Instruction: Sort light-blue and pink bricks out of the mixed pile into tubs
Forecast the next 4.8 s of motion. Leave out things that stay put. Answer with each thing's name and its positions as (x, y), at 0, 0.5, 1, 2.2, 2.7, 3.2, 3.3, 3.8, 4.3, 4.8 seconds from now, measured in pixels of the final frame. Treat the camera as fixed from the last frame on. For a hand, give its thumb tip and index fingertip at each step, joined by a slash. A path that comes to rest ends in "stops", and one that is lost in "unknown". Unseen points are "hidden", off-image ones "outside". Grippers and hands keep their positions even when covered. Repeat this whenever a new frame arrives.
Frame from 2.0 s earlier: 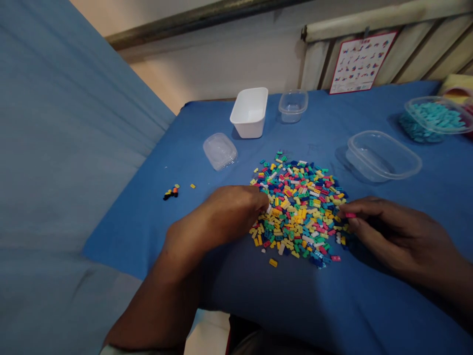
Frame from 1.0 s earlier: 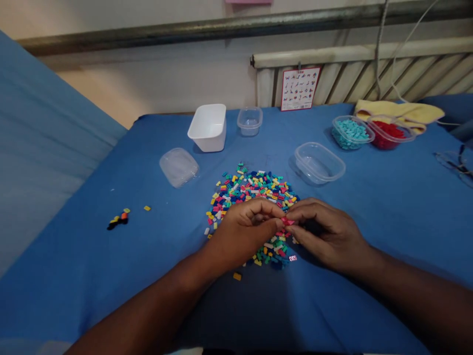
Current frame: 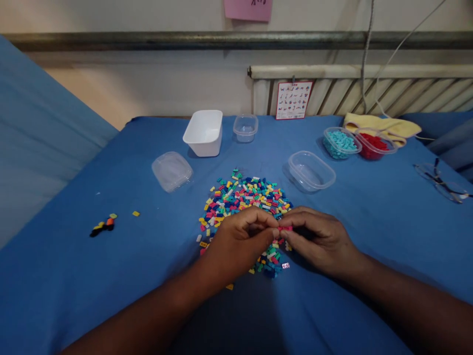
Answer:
pink brick: (287, 229) (329, 172) (321, 182) stops
pink brick: (280, 229) (323, 171) (309, 178) stops
left hand: (284, 232)/(279, 234) (243, 197)/(242, 195) (211, 186)/(211, 186) (204, 259)/(214, 266) (205, 258)/(215, 259) (207, 264)/(214, 266) (206, 265)/(212, 267) (212, 263)/(213, 267) (212, 265)/(213, 272) (287, 192)/(289, 194)
right hand: (283, 237)/(277, 232) (325, 175)/(325, 167) (323, 188)/(321, 178) (307, 204)/(304, 199) (307, 204)/(303, 199) (307, 204)/(303, 199) (307, 204)/(303, 199) (306, 204)/(302, 199) (305, 205)/(301, 200) (302, 202)/(295, 203)

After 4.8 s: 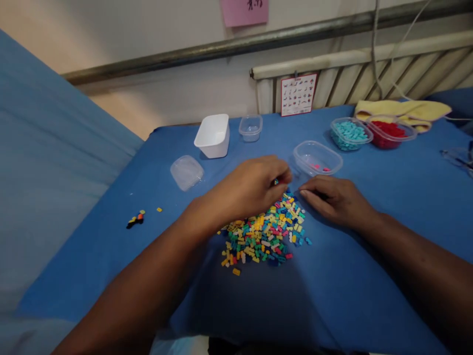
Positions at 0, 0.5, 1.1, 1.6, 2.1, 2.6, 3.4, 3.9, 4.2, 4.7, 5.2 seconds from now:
pink brick: (289, 256) (289, 256) (289, 256) (289, 256) (289, 256) (289, 256) (317, 183) hidden hidden hidden hidden
left hand: (285, 185)/(288, 187) (277, 183)/(280, 184) (229, 257)/(236, 259) (233, 262)/(230, 267) (254, 258)/(255, 261) (281, 253)/(274, 258) (311, 182)/(310, 184) (282, 173)/(283, 174) (256, 224)/(257, 233) (220, 180)/(224, 178) (216, 175)/(220, 173)
right hand: (305, 194)/(298, 195) (308, 195)/(302, 196) (307, 198)/(304, 197) (307, 198)/(304, 196) (306, 196)/(302, 197) (305, 209)/(300, 209) (320, 196)/(317, 196) (324, 185)/(316, 180) (298, 220)/(289, 217) (279, 263)/(271, 261) (253, 242)/(254, 245)

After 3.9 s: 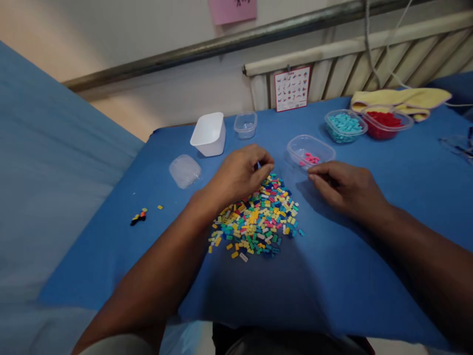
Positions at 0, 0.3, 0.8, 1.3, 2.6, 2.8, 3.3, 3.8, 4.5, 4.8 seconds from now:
pink brick: hidden hidden hidden hidden (236, 200) (237, 200) (257, 188) hidden hidden hidden
left hand: (271, 169)/(272, 170) (247, 219)/(248, 227) (213, 178)/(217, 177) (210, 174)/(213, 172) (239, 206)/(240, 200) (238, 206)/(240, 201) (226, 210)/(231, 210) (244, 233)/(245, 239) (250, 245)/(247, 251) (255, 234)/(259, 232)
right hand: (312, 179)/(306, 175) (287, 214)/(279, 211) (270, 256)/(261, 254) (245, 237)/(248, 240) (232, 205)/(239, 198) (232, 205)/(239, 200) (253, 192)/(254, 189) (274, 234)/(273, 238) (276, 234)/(274, 238) (271, 233)/(270, 234)

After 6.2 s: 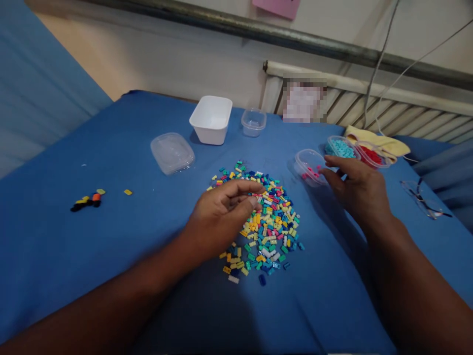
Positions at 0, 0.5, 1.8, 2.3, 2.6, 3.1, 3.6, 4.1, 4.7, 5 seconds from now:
pink brick: hidden hidden hidden (334, 171) (318, 175) hidden hidden hidden hidden hidden
left hand: (261, 199)/(263, 189) (215, 161)/(218, 157) (222, 170)/(227, 166) (224, 170)/(228, 167) (223, 171)/(228, 166) (223, 172)/(230, 168) (253, 233)/(263, 238) (252, 242)/(248, 250) (255, 244)/(255, 247) (252, 244)/(256, 246)
right hand: (326, 170)/(324, 160) (298, 219)/(291, 218) (289, 235)/(289, 236) (334, 174)/(334, 173) (320, 185)/(316, 180) (276, 238)/(267, 233) (288, 220)/(280, 217) (280, 232)/(280, 239) (280, 228)/(278, 224) (280, 230)/(275, 227)

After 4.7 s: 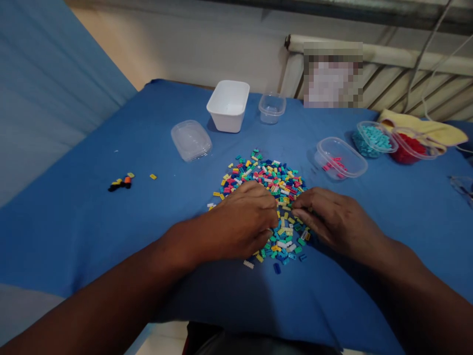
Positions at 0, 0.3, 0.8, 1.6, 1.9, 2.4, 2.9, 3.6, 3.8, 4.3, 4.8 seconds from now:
pink brick: hidden hidden hidden (292, 208) (310, 192) hidden hidden hidden hidden hidden hidden
pink brick: hidden hidden hidden hidden hidden hidden hidden hidden hidden (281, 205) (309, 185)
left hand: (269, 230)/(268, 234) (266, 230)/(270, 233) (266, 228)/(267, 229) (289, 218)/(289, 221) (280, 197)/(276, 202) (252, 207)/(250, 217) (251, 208)/(251, 213) (252, 215)/(252, 218) (252, 215)/(251, 217) (281, 210)/(284, 207) (290, 210)/(283, 203)
right hand: (295, 217)/(294, 212) (295, 219)/(290, 216) (291, 227)/(289, 224) (296, 224)/(288, 217) (318, 198)/(313, 195) (354, 163)/(347, 157) (278, 208)/(267, 200) (284, 209)/(271, 202) (285, 209)/(272, 206) (289, 206)/(282, 197) (291, 213)/(282, 206)

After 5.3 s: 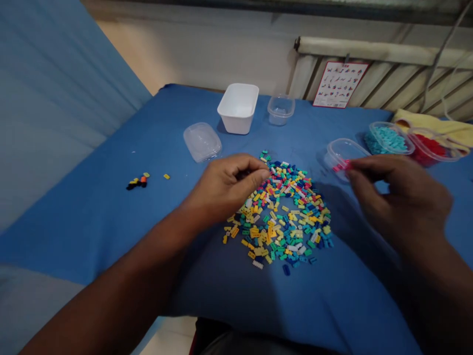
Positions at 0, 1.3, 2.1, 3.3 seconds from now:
left hand: (272, 179)/(269, 183) (259, 203)/(262, 205) (260, 212)/(272, 212) (298, 209)/(290, 208)
right hand: (350, 176)/(344, 168) (296, 236)/(286, 231) (298, 233)/(288, 229) (304, 215)/(298, 210)

